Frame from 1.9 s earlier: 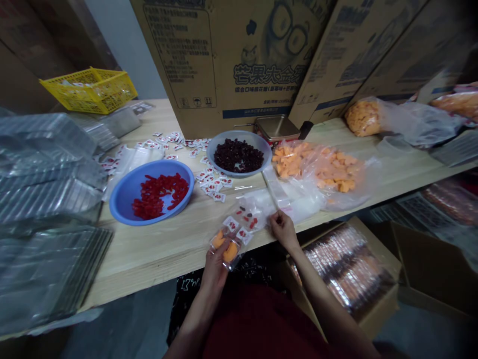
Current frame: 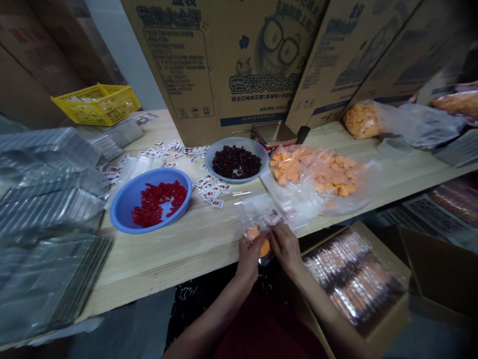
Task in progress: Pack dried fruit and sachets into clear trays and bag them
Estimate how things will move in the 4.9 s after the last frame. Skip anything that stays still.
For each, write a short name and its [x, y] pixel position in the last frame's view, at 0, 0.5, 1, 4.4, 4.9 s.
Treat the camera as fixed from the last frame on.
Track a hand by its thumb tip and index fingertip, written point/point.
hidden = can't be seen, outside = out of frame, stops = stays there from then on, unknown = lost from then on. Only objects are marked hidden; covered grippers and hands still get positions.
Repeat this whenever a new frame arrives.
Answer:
clear tray of dried fruit and sachets: [263, 231] [272, 220] [273, 225] hidden hidden
clear compartment tray: hidden hidden hidden outside [2, 272]
left hand: [267, 232]/[263, 228] [262, 242]/[260, 242] [252, 247]/[251, 242] outside outside
right hand: [273, 233]/[268, 236] [268, 236]/[264, 240] [268, 263]/[261, 250] [226, 226]/[220, 216] [224, 199]/[221, 191]

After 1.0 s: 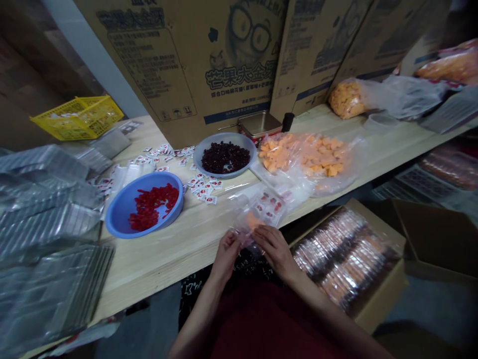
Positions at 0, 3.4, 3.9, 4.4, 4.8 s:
clear compartment tray: hidden outside outside [215, 242] [213, 235]
left hand: [244, 235]/[244, 231] outside outside [202, 233]/[206, 234] [192, 231]/[194, 228]
right hand: [261, 248]/[252, 236] [221, 220]/[214, 212] [215, 195]/[212, 187] [230, 226]/[229, 214] [227, 217]/[229, 211]

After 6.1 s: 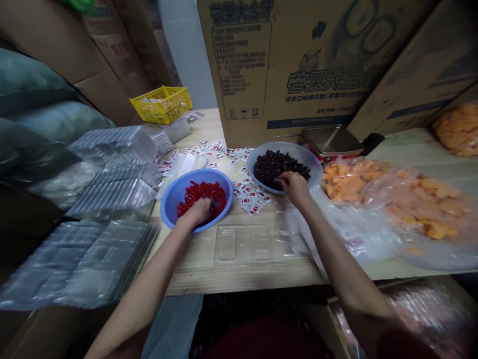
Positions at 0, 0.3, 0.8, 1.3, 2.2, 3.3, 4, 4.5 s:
dark dried fruit piece: hidden hidden [278, 186] [272, 200] [258, 229] stops
left hand: [209, 213]/[211, 212] [205, 208]/[209, 206] [263, 235]/[265, 235] [207, 212]/[210, 205] [214, 209]/[209, 201] [214, 211]/[213, 201] [211, 214]/[212, 214] [214, 199]/[214, 201]
right hand: [280, 182]/[277, 182] [273, 188]/[271, 185] [278, 187]/[279, 186] [267, 229]/[266, 232] [280, 182]/[276, 180] [260, 239]/[254, 239] [279, 196]/[275, 197] [285, 220]/[280, 220]

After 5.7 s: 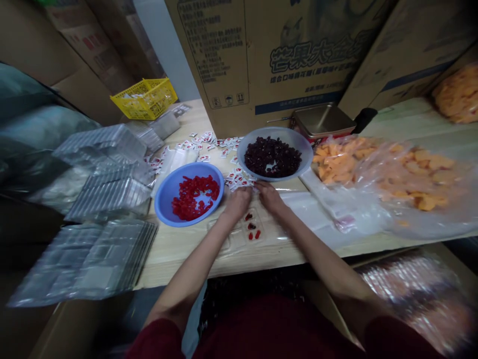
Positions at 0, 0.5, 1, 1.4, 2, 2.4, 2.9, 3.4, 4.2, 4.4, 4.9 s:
small white and red sachet: hidden [242, 208] [235, 222] [229, 224] [231, 224] [232, 226] [233, 221] stops
small white and red sachet: hidden hidden [244, 225] [240, 237] stops
orange dried mango piece: hidden hidden hidden hidden hidden hidden hidden hidden [420, 193] [438, 197] [257, 241]
orange dried mango piece: hidden hidden hidden hidden hidden hidden hidden hidden [428, 201] [438, 203] [264, 248]
left hand: [246, 197]/[252, 192] [231, 218]/[245, 212] [241, 229]/[241, 217] [233, 239]/[231, 237] [234, 237]/[233, 240] [232, 234]/[231, 228] [230, 236]/[226, 222] [231, 238]/[226, 223] [231, 235]/[229, 225] [252, 225]/[251, 217] [255, 247]/[258, 240]
right hand: [261, 192]/[253, 187] [264, 195]/[259, 197] [251, 237]/[241, 235] [241, 246]/[240, 240] [245, 230]/[231, 224] [245, 231]/[234, 229] [374, 222]/[367, 210] [392, 192]/[390, 185] [427, 196]/[443, 196] [437, 196]/[460, 200] [265, 242]/[262, 236]

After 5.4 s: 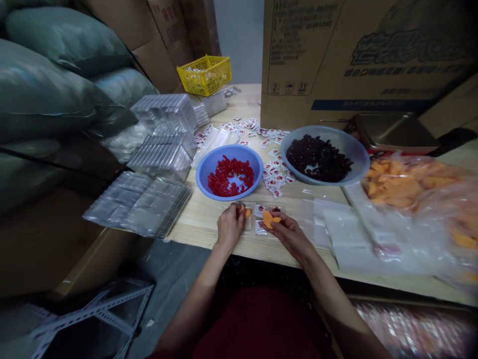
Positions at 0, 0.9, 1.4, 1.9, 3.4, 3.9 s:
orange dried mango piece: [269, 219] [247, 227] [244, 222] [242, 232] stops
left hand: [244, 211]/[243, 209] [248, 227]/[250, 222] [247, 222]/[244, 210] [231, 227]/[233, 210] [167, 209]/[166, 212] [166, 209]/[166, 215]
right hand: [273, 222]/[271, 216] [256, 226]/[252, 219] [248, 222]/[242, 214] [278, 218]/[265, 214] [280, 236]/[278, 227] [282, 239]/[279, 230]

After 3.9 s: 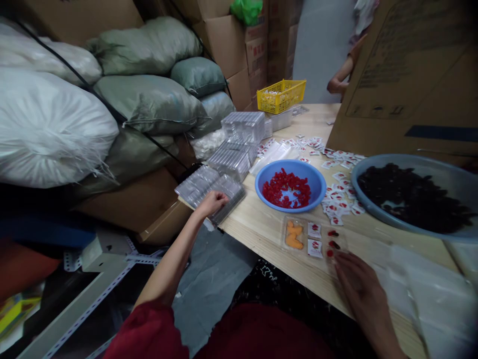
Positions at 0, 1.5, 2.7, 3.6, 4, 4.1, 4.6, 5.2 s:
clear compartment tray: [314, 240] [314, 240] [315, 253] [292, 246] [292, 244] [292, 243] [294, 244] [304, 246]
clear tray lid: [225, 195] [291, 257] [314, 252] [290, 245] [290, 244] [291, 243] [292, 244] [301, 245]
red dried fruit piece: [332, 233] [332, 233] hidden [316, 234] [315, 233] [315, 233] [317, 234] [331, 237]
dark dried fruit piece: [335, 234] [335, 234] hidden [322, 235] [322, 234] [322, 233] [323, 234] [339, 239]
dark dried fruit piece: [334, 245] [334, 245] hidden [318, 247] [317, 246] [316, 245] [318, 247] [331, 250]
red dried fruit piece: [329, 253] [329, 253] hidden [321, 259] [320, 258] [320, 257] [322, 258] [338, 265]
red dried fruit piece: hidden hidden hidden [323, 259] [322, 259] [322, 258] [323, 259] [337, 264]
small white and red sachet: [314, 230] [314, 230] [317, 241] [295, 232] [295, 231] [295, 231] [297, 232] [307, 233]
small white and red sachet: [314, 248] [314, 248] [312, 261] [295, 253] [294, 252] [294, 251] [295, 253] [306, 255]
orange dried mango piece: [295, 229] [295, 229] [295, 237] [275, 235] [274, 234] [274, 233] [276, 234] [284, 234]
orange dried mango piece: [294, 242] [294, 242] [289, 248] [272, 252] [272, 252] [271, 251] [273, 252] [280, 251]
clear plastic bag: hidden [389, 272] [389, 272] [389, 272] [429, 286] [430, 286] [426, 281] [409, 273]
left hand: [229, 200]/[226, 205] [272, 225]/[270, 231] [292, 233]/[288, 229] [282, 246]/[283, 236] unknown
right hand: [339, 271]/[335, 259] [346, 299]/[339, 275] [351, 260]/[358, 247] [425, 320]/[441, 320] [418, 316]/[440, 303] [458, 311]/[472, 299] [431, 309]/[426, 288] [406, 275]/[420, 279]

